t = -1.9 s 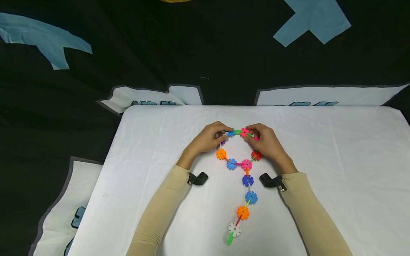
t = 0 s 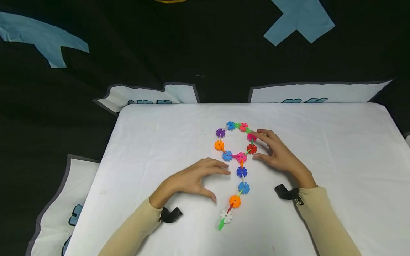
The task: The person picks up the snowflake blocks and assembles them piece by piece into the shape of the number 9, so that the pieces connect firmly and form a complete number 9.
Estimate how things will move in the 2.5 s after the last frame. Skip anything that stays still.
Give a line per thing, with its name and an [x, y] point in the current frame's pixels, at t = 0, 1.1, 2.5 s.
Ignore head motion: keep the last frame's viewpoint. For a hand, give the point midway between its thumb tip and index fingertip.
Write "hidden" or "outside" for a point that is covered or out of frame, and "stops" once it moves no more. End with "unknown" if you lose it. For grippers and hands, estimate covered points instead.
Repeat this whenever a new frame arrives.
left hand: [219, 187] [223, 220] [202, 176]
right hand: [247, 146] [245, 146] [260, 150]

